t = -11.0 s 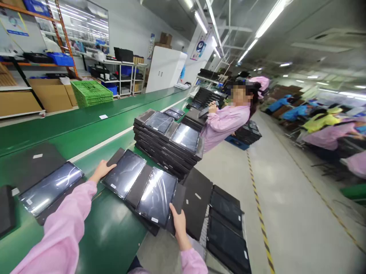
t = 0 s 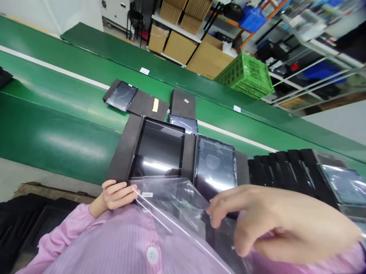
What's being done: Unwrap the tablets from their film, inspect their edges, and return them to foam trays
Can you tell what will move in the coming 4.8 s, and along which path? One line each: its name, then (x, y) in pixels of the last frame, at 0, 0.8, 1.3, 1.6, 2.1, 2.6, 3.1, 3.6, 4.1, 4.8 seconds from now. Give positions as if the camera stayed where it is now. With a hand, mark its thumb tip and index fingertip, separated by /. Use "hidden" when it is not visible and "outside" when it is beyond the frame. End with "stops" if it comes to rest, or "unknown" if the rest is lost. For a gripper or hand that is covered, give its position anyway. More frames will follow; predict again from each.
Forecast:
gray tablet: (160, 151) (160, 151) (160, 151) (160, 151) (160, 151) (160, 151) (160, 151) (156, 157) (141, 158) (202, 144)
gray tablet: (216, 167) (216, 167) (216, 167) (216, 167) (216, 167) (216, 167) (216, 167) (214, 178) (183, 162) (208, 144)
clear plastic film: (180, 213) (137, 149) (163, 165) (163, 165) (163, 165) (163, 165) (163, 165) (157, 157) (143, 160) hidden
clear plastic film: (216, 167) (216, 167) (216, 167) (216, 167) (204, 169) (208, 169) (210, 172) (204, 172) (175, 150) (200, 137)
right hand: (241, 227)/(242, 268) (194, 103)/(188, 98) (229, 148)/(223, 141) (234, 151)/(230, 141) (261, 179)/(242, 172) (235, 213)/(219, 197) (256, 200)/(254, 184) (228, 184)/(231, 180) (210, 173)/(202, 156) (225, 161)/(219, 148)

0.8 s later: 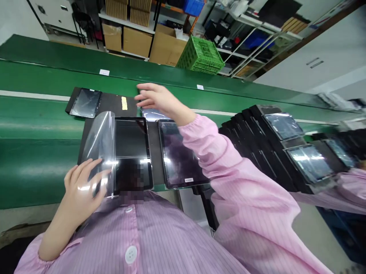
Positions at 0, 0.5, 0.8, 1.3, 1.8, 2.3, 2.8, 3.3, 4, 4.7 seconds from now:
gray tablet: (123, 155) (123, 155) (123, 155) (123, 155) (123, 155) (123, 155) (126, 154) (109, 160) (156, 129) (185, 157)
gray tablet: (180, 155) (180, 155) (180, 155) (180, 155) (180, 155) (180, 155) (181, 154) (145, 151) (159, 127) (172, 162)
clear plastic film: (100, 152) (127, 158) (127, 158) (127, 158) (127, 158) (127, 158) (126, 154) (109, 161) hidden hidden
clear plastic film: (180, 155) (180, 155) (180, 155) (170, 149) (172, 148) (180, 151) (177, 152) (143, 142) (158, 124) (155, 150)
left hand: (102, 180)/(108, 173) (174, 191)/(176, 177) (179, 188)/(177, 179) (168, 180)/(167, 180) (171, 190)/(178, 185) (154, 180)/(156, 171) (119, 157)/(95, 157) (114, 152)/(115, 148) (143, 156)/(132, 138) (165, 76)/(159, 105)
right hand: (140, 94)/(135, 91) (187, 125)/(182, 120) (191, 126)/(186, 119) (213, 142)/(201, 141) (196, 177)/(181, 168) (212, 160)/(209, 148) (192, 155)/(196, 151) (166, 151)/(161, 139) (170, 137)/(168, 127) (177, 237)/(181, 155)

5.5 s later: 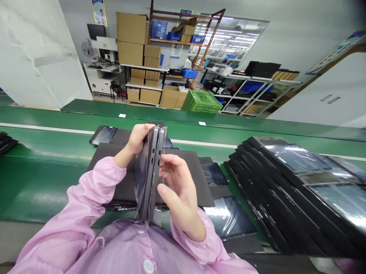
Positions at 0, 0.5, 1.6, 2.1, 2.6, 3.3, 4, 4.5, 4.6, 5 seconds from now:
gray tablet: (156, 171) (175, 161) (178, 156) (181, 161) (155, 153) (160, 149) (168, 163) (164, 165) (171, 163) (161, 164)
gray tablet: (146, 171) (158, 161) (162, 156) (158, 163) (148, 154) (152, 151) (159, 163) (152, 165) stops
clear plastic film: (142, 171) (154, 161) (158, 157) (155, 162) (146, 156) (149, 155) (155, 169) (150, 161) (154, 162) (151, 164)
left hand: (148, 122)/(154, 140) (157, 119)/(149, 135) (160, 118)/(149, 134) (142, 130)/(143, 136) (141, 95)/(144, 109) (150, 99)/(154, 112) (159, 122)/(171, 125) (141, 123)/(149, 129) (143, 116)/(151, 125) (152, 122)/(160, 134)
right hand: (158, 183)/(162, 158) (178, 176)/(175, 147) (184, 167)/(174, 145) (168, 183)/(163, 161) unknown

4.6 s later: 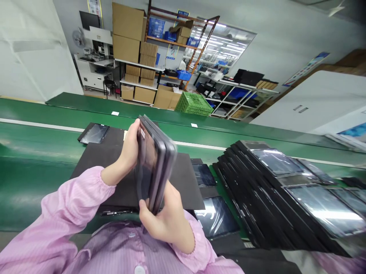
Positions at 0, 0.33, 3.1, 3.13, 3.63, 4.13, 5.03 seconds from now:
gray tablet: (166, 167) (156, 172) (160, 149) (160, 149) (161, 149) (162, 155) (163, 178)
gray tablet: (150, 166) (148, 171) (151, 152) (151, 152) (151, 151) (152, 158) (156, 179)
clear plastic film: (147, 166) (145, 171) (148, 156) (148, 156) (149, 154) (149, 160) hidden
left hand: (138, 116)/(146, 126) (148, 125)/(156, 137) (143, 102)/(152, 110) stops

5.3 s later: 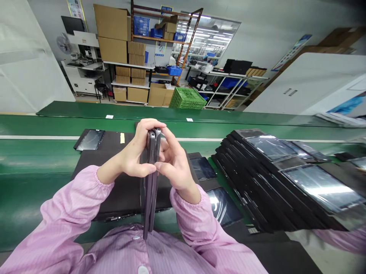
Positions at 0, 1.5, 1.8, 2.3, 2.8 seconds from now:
gray tablet: (154, 179) (133, 162) (134, 160) (138, 159) (131, 159)
gray tablet: (147, 181) (105, 170) (103, 157) (106, 139) (98, 148)
clear plastic film: hidden (134, 162) (134, 160) (107, 169) (98, 187)
right hand: (152, 161)/(155, 123) (146, 158)/(145, 163) (152, 159)/(153, 155) (113, 205)/(110, 211) (127, 191)/(125, 192)

